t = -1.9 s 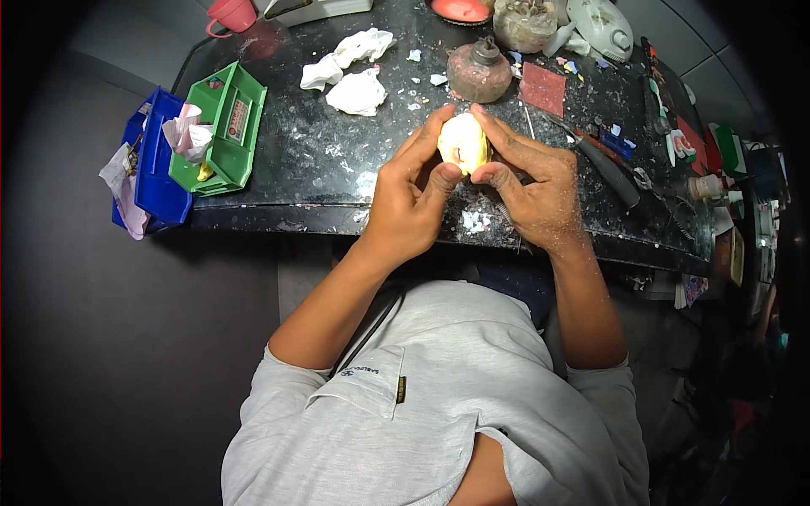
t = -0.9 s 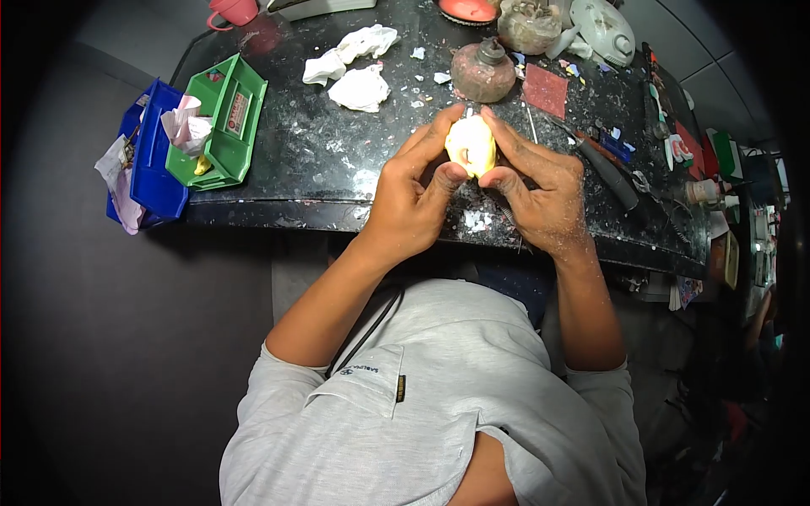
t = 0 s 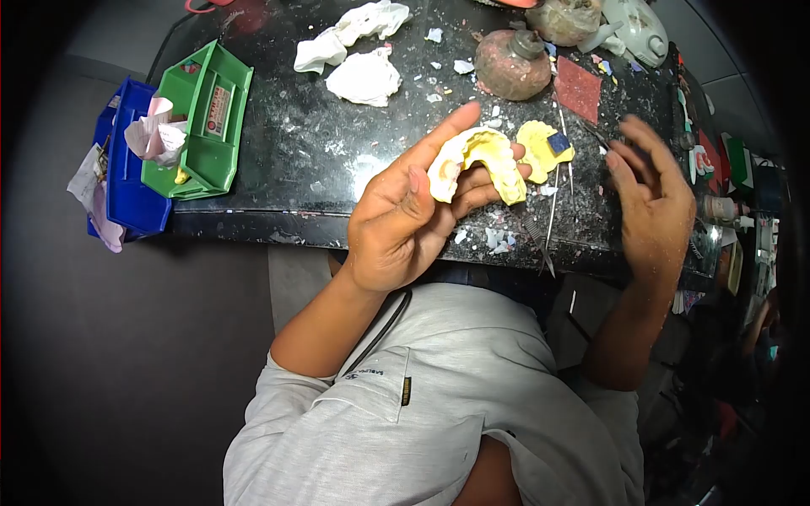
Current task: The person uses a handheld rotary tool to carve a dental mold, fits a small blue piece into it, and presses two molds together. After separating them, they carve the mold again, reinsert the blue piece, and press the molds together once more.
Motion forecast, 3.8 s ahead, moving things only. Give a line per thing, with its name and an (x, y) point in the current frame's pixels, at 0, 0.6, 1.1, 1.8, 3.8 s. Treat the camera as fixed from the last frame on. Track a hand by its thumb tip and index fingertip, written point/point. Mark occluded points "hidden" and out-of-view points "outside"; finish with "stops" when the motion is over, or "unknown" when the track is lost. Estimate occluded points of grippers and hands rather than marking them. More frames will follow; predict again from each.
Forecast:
yellow horseshoe-shaped dental mold: (477, 149) (491, 162) (473, 165) stops
dark handheld rotary tool: (649, 220) (608, 181) (514, 177) (505, 179) (503, 184)
left hand: (421, 163)/(468, 107) (434, 175)/(475, 119) (436, 169)/(479, 120) (435, 170)/(488, 124) (433, 171)/(491, 130)
right hand: (616, 152)/(618, 133) (598, 185)/(602, 146) (539, 210)/(506, 162) (534, 210)/(497, 164) (531, 209)/(499, 164)

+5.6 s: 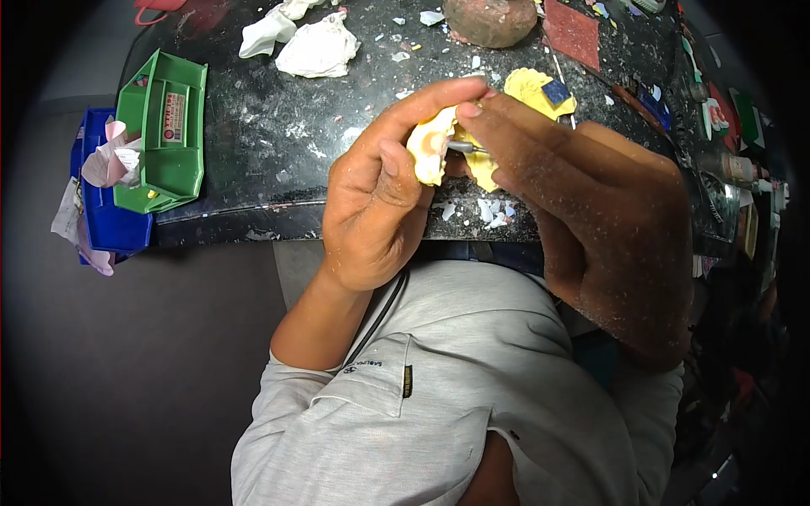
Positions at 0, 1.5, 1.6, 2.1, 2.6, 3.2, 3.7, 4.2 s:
yellow horseshoe-shaped dental mold: hidden (456, 132) (456, 132) (458, 130) (456, 129) (449, 128) (470, 143) (464, 125)
small blue square piece: (556, 91) (556, 91) (556, 91) (556, 91) (550, 95) (444, 154) (392, 135) (410, 131)
dark handheld rotary tool: (470, 148) (667, 114) (664, 114) (654, 113) hidden hidden hidden hidden
right hand: (525, 176)/(463, 113) (634, 83)/(633, 68) (633, 86)/(639, 75) (632, 91)/(642, 81) (565, 99)/(574, 87) (493, 141)/(497, 115) (450, 117)/(436, 94) (543, 117)/(538, 54)

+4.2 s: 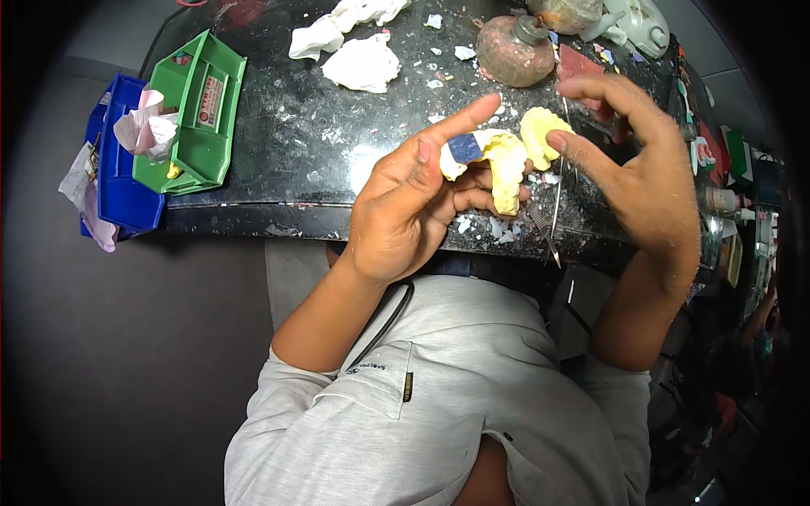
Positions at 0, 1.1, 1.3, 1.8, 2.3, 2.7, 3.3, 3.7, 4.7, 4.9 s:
yellow horseshoe-shaped dental mold: (494, 151) (456, 111) (444, 112) (435, 132) (454, 130) (476, 135) (492, 140) stops
yellow solid dental mold: (542, 137) (612, 142) (512, 120) (482, 128) (492, 132) (502, 140) (514, 147) stops
small blue square piece: (464, 148) (430, 140) (438, 143) (440, 146) (466, 142) (495, 153) (515, 163) stops
left hand: (424, 134)/(486, 106) (400, 156)/(417, 72) (402, 159)/(416, 76) (424, 165)/(435, 82) (450, 159)/(441, 79) (485, 166)/(472, 92) (501, 173)/(485, 99) (508, 175)/(495, 98) (507, 177)/(484, 96) (507, 176)/(486, 99)
right hand: (555, 150)/(557, 98) (655, 152)/(590, 68) (494, 182)/(529, 60) (455, 189)/(484, 81) (481, 193)/(501, 89) (491, 190)/(517, 104) (508, 194)/(534, 111) (500, 188)/(519, 101) (507, 183)/(520, 97) (506, 184)/(520, 97)

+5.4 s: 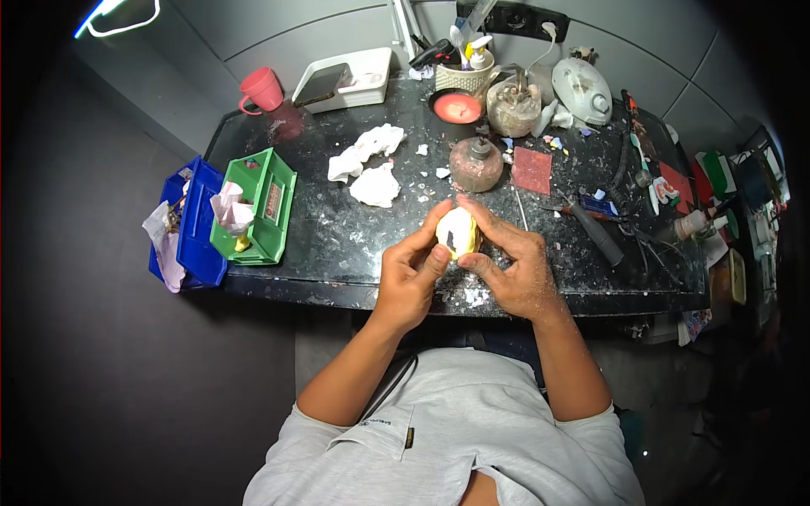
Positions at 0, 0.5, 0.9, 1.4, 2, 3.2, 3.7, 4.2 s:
yellow horseshoe-shaped dental mold: (445, 231) (451, 235) (449, 237) (449, 237) (453, 233) (451, 235) (464, 253) (490, 325)
yellow solid dental mold: (463, 233) (470, 235) (468, 236) (467, 234) (472, 231) hidden (484, 256) (507, 299)
left hand: (454, 250)/(447, 207) (458, 258)/(453, 213) (451, 257)/(443, 207) (458, 257)/(450, 206) (465, 261)/(459, 212) (462, 256)/(454, 213) (472, 279)/(453, 222) (488, 338)/(480, 257)

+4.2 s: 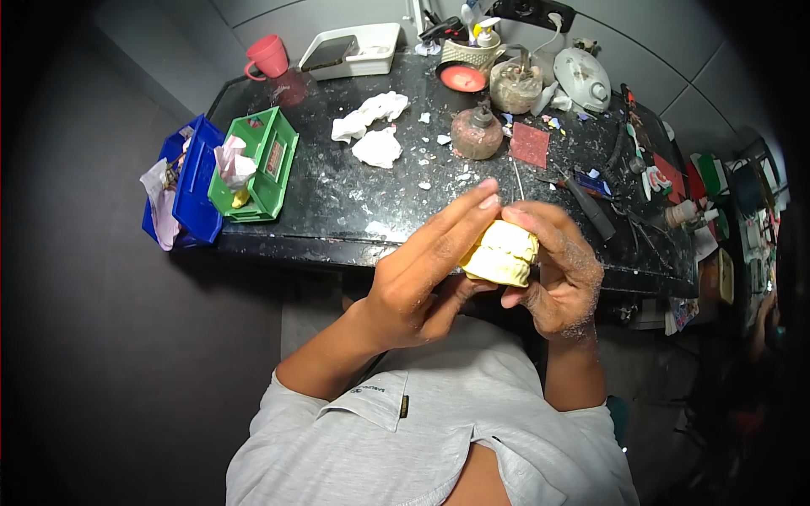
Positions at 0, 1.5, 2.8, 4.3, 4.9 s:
yellow horseshoe-shaped dental mold: (494, 266) (475, 246) (419, 178) (429, 193) (425, 195)
yellow solid dental mold: (511, 240) (490, 223) (497, 191) (475, 177) (475, 177)
dark handheld rotary tool: (592, 210) (592, 210) (592, 210) (470, 215) (445, 208)
left hand: (490, 283)/(487, 195) (489, 271)/(472, 202) (391, 171)/(430, 160) (387, 166)/(449, 187) (388, 169)/(449, 191)
right hand: (502, 307)/(511, 216) (482, 256)/(493, 199) (501, 216)/(510, 171) (455, 218)/(456, 181) (455, 221)/(438, 192)

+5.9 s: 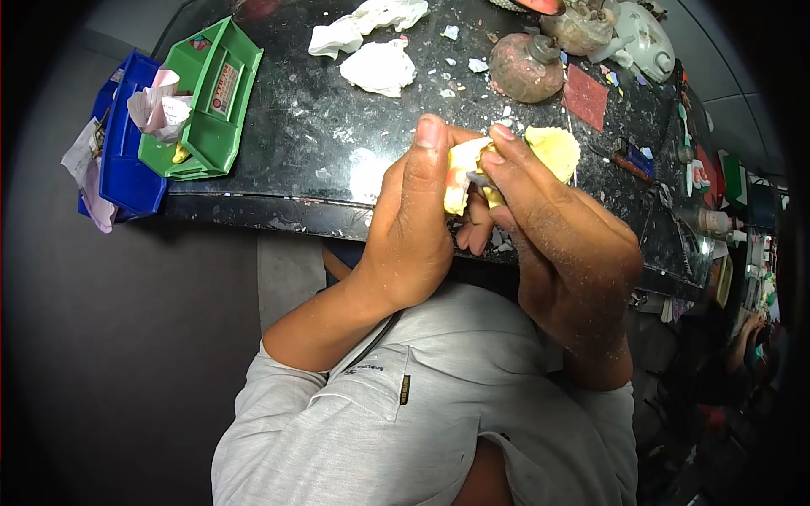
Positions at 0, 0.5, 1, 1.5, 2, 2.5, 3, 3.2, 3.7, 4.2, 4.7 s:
yellow horseshoe-shaped dental mold: (466, 164) (469, 165) (470, 168) (469, 168) (466, 171) (468, 177) (467, 177) (470, 176) (485, 171) (478, 166) (480, 172)
dark handheld rotary tool: (489, 183) (486, 186) (488, 196) (484, 196) (484, 189) (484, 196) (482, 196) (500, 198) (507, 183) (496, 182) (501, 195)
left hand: (406, 112)/(498, 157) (423, 120)/(495, 161) (426, 120)/(491, 162) (425, 117)/(488, 162) (416, 111)/(491, 172) (422, 118)/(486, 172) (420, 115)/(484, 173) (394, 107)/(494, 178) (416, 140)/(493, 157) (421, 158)/(496, 151) (445, 189)/(489, 154)
right hand: (509, 213)/(491, 169) (506, 214)/(495, 170) (505, 224)/(497, 180) (501, 222)/(492, 179) (501, 217)/(493, 174) (503, 222)/(495, 178) (506, 224)/(498, 178) (515, 222)/(506, 177) (527, 211)/(513, 164) (519, 206)/(505, 164) (527, 224)/(511, 177)

